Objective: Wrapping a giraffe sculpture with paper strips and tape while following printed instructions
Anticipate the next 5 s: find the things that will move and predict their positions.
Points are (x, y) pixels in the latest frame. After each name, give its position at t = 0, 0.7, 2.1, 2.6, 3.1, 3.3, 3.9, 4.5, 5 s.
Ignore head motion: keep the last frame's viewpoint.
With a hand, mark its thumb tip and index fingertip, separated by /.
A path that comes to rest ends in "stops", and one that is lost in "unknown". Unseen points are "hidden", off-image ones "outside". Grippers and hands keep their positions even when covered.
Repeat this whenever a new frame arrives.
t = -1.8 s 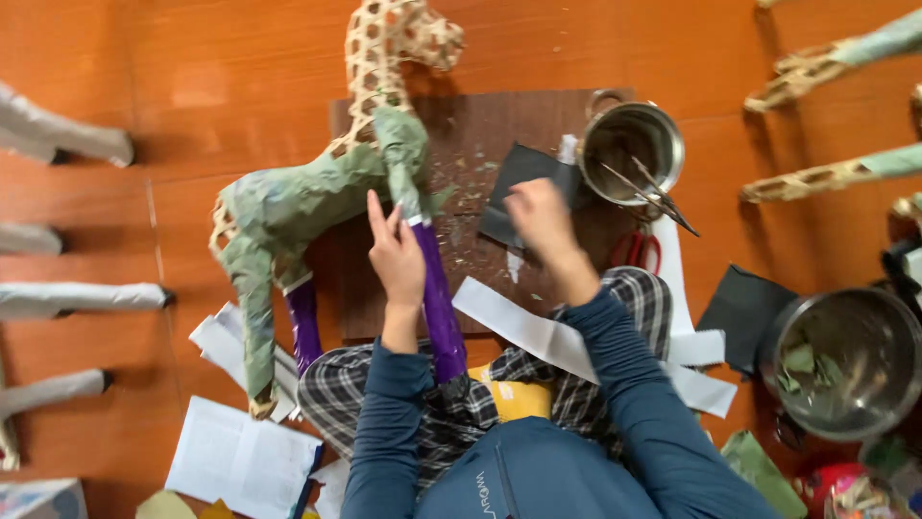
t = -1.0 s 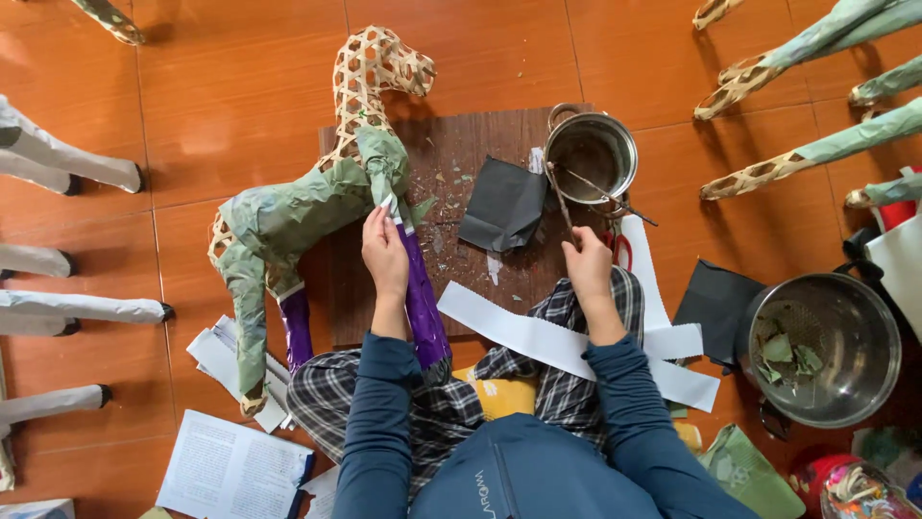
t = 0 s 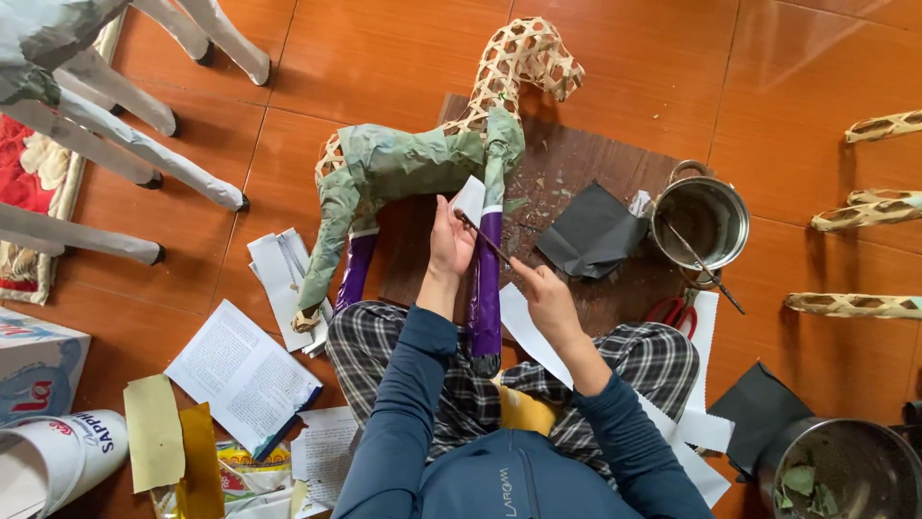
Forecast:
woven bamboo giraffe sculpture with green and purple paper: (425, 163) (425, 157) (427, 136) (432, 147) (457, 120) (478, 112) (499, 94) (499, 77) (499, 77)
dark glue stick brush: (486, 239) (742, 269) stops
black paper sheet: (592, 231) (592, 231) (592, 231) (592, 231) (605, 235) (622, 242) (542, 348) (563, 275) (499, 344)
left hand: (439, 195)/(465, 185) (442, 186)/(479, 173) (530, 185)/(515, 188) (301, 268)/(305, 269) (339, 244)/(356, 242) (361, 242)/(378, 247) (477, 274)/(494, 267) (310, 403)/(315, 416) (263, 391)/(274, 392)
right hand: (527, 282)/(507, 260) (607, 236)/(599, 214) (494, 196)/(488, 197) (486, 319)/(480, 304) (629, 258)/(655, 262) (641, 261)/(653, 253) (629, 310)/(642, 274) (610, 241)/(632, 212) (600, 269)/(618, 238)

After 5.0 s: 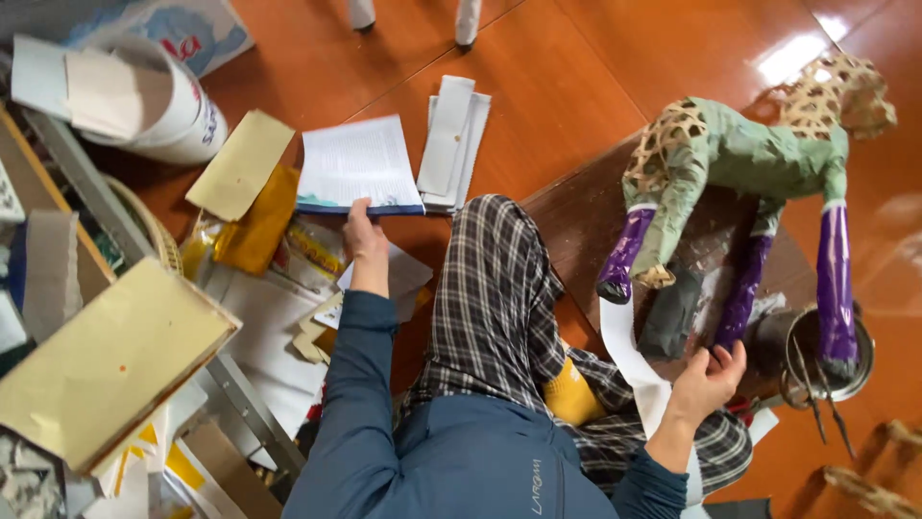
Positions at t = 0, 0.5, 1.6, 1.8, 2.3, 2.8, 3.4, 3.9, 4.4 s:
woven bamboo giraffe sculpture with green and purple paper: (759, 159) (786, 186) (818, 196) stops
printed book with blue spine: (359, 167) (452, 225) (489, 273) (491, 271) (514, 289) (499, 243) (370, 234) (345, 219) (345, 219)
large torn printed page: hidden hidden hidden hidden (525, 290) (528, 367) (578, 393) (631, 315) (671, 307)
left hand: (370, 192)/(361, 202) (441, 253)/(428, 191) (445, 245)/(443, 217) (447, 238)/(442, 209) (461, 221)/(467, 230) (440, 204)/(449, 213) (347, 140)/(334, 158) (625, 286)/(626, 256) (712, 240)/(691, 229)
right hand: (703, 348)/(746, 338) (647, 261)/(689, 244) (520, 268)/(553, 245) (520, 272)/(537, 247) (477, 262)/(483, 226) (490, 353)/(476, 321) (578, 370)/(576, 362) (703, 306)/(704, 298) (710, 338)/(782, 340)

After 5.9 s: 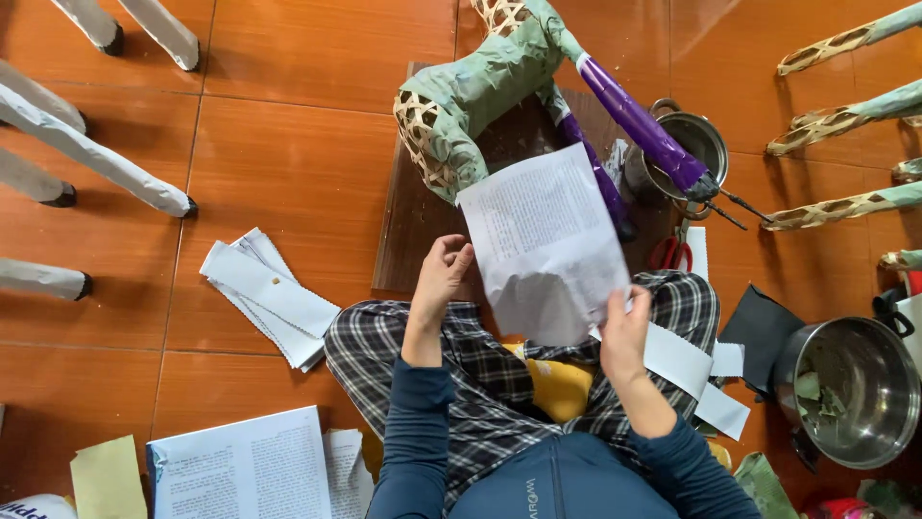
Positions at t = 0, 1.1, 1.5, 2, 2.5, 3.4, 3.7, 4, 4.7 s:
large torn printed page: (545, 245) (504, 264) (482, 271) (482, 238) (488, 227) (487, 230) (487, 227) (489, 234) (483, 226)
left hand: (473, 246)/(463, 238) (461, 192)/(460, 212) (456, 187)/(456, 212) (485, 224)/(461, 200) (503, 225)/(467, 199) (496, 228)/(494, 229) (503, 244)/(496, 238) stops
right hand: (616, 289)/(617, 288) (466, 203)/(482, 168) (469, 224)/(486, 188) (464, 216)/(474, 201) (497, 193)/(490, 214) (502, 276)/(495, 248) (509, 272)/(492, 259) (531, 232)/(516, 230) (489, 331)/(492, 275)

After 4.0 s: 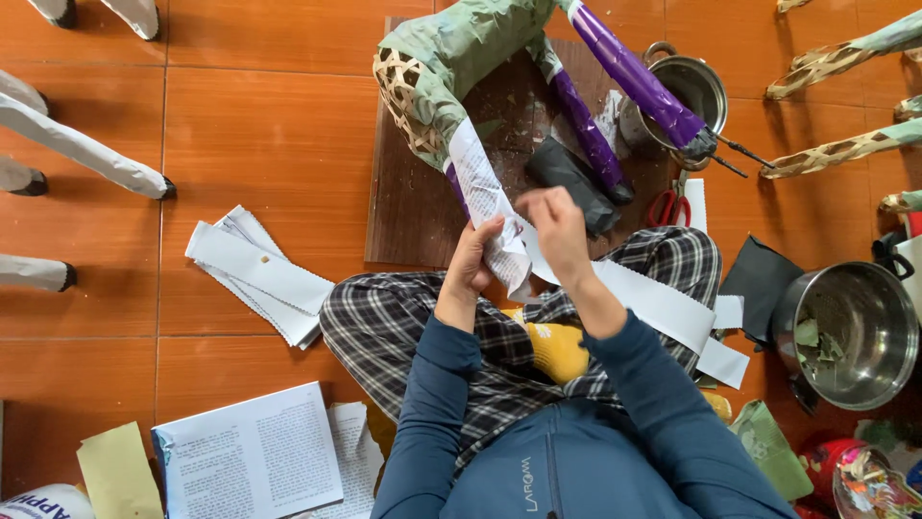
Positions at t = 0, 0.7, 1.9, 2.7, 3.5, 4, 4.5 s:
large torn printed page: (487, 205) (480, 197) (471, 176) (462, 179) (415, 200) (418, 189) (450, 191)
small torn printed page: (354, 456) (354, 456) (354, 456) (354, 456) (354, 456) (337, 449) (335, 432)
left hand: (503, 217)/(495, 209) (498, 221)/(489, 212) (464, 215)/(464, 180) (478, 202)/(472, 194) (436, 213)/(426, 196) (344, 437)/(313, 429) (322, 428)/(309, 419)
right hand: (532, 202)/(516, 201) (493, 310)/(493, 252) (462, 209)/(489, 154) (476, 183)/(467, 149) (429, 217)/(425, 182) (426, 192)/(434, 150) (509, 243)/(498, 248)

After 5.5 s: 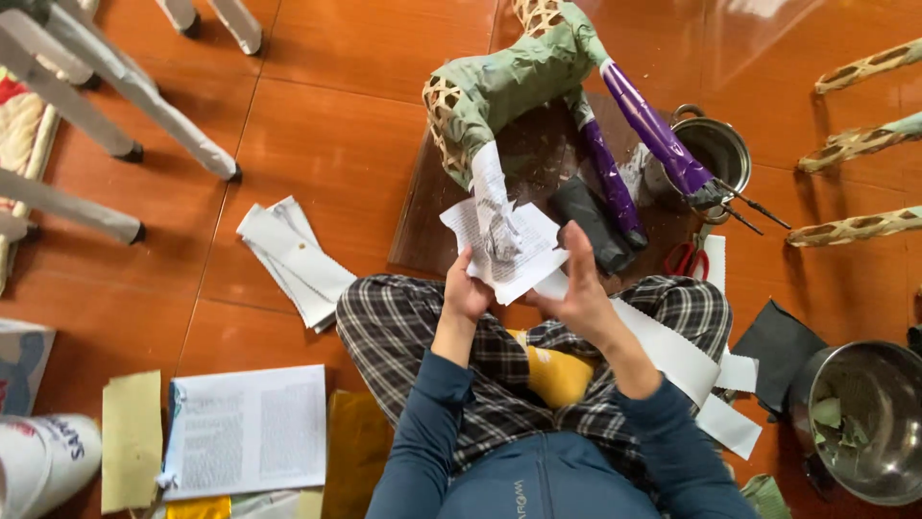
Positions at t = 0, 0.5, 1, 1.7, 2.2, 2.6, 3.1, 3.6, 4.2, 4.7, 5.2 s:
small torn printed page: (507, 252) (499, 240) (518, 254) (538, 249) (529, 258) (539, 252) (517, 251) (519, 247) (508, 241) stops
left hand: (465, 236)/(494, 238) (506, 263)/(499, 242) (511, 226)/(508, 223) (520, 227)/(511, 217) (519, 227)/(506, 221) (519, 224)/(509, 220) (511, 229)/(511, 213) (524, 228)/(521, 215) (507, 233)/(508, 232) (503, 225)/(502, 233) (497, 226)/(501, 232)
right hand: (520, 295)/(572, 219) (515, 231)/(526, 236) (516, 227)/(519, 233) (553, 201)/(542, 200) (482, 282)/(489, 290) (518, 226)/(535, 214) (489, 214)/(522, 165) (469, 191)/(486, 137) (493, 243)/(519, 198) (553, 240)/(555, 210) (615, 254)/(619, 253)

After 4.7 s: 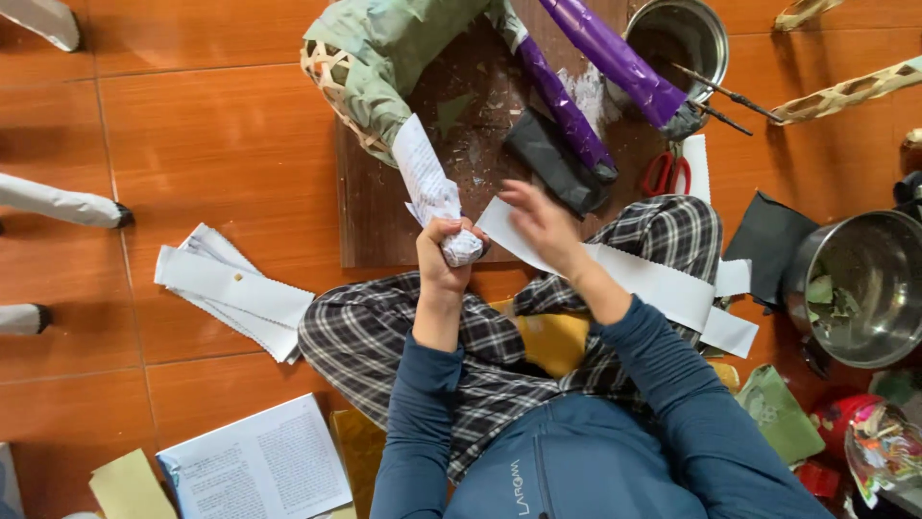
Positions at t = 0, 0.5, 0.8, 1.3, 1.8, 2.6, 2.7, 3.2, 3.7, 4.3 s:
black paper sheet: (556, 161) (540, 161) (547, 199) (523, 283) (469, 281) (462, 287) (444, 291) (449, 253) (453, 246) (466, 249)
small torn printed page: (458, 242) (457, 242) (454, 241) (447, 246) (447, 246) (447, 246) (447, 246) (461, 206) (426, 219) (436, 212)
left hand: (452, 219)/(454, 227) (446, 219)/(452, 224) (388, 227)/(428, 196) (486, 271)/(486, 265) (430, 271)/(430, 263) (417, 271)/(444, 255) (407, 272)/(444, 260) (456, 260)/(447, 237) (447, 228)/(445, 225) (455, 219)/(424, 189)
right hand: (512, 216)/(506, 181) (583, 194)/(587, 192) (562, 235)/(562, 230) (482, 349)/(479, 339) (503, 268)/(506, 262) (481, 318)/(469, 307) (471, 295)/(478, 291) (458, 245)/(469, 237) (461, 232)/(461, 206) (458, 220)/(458, 194)

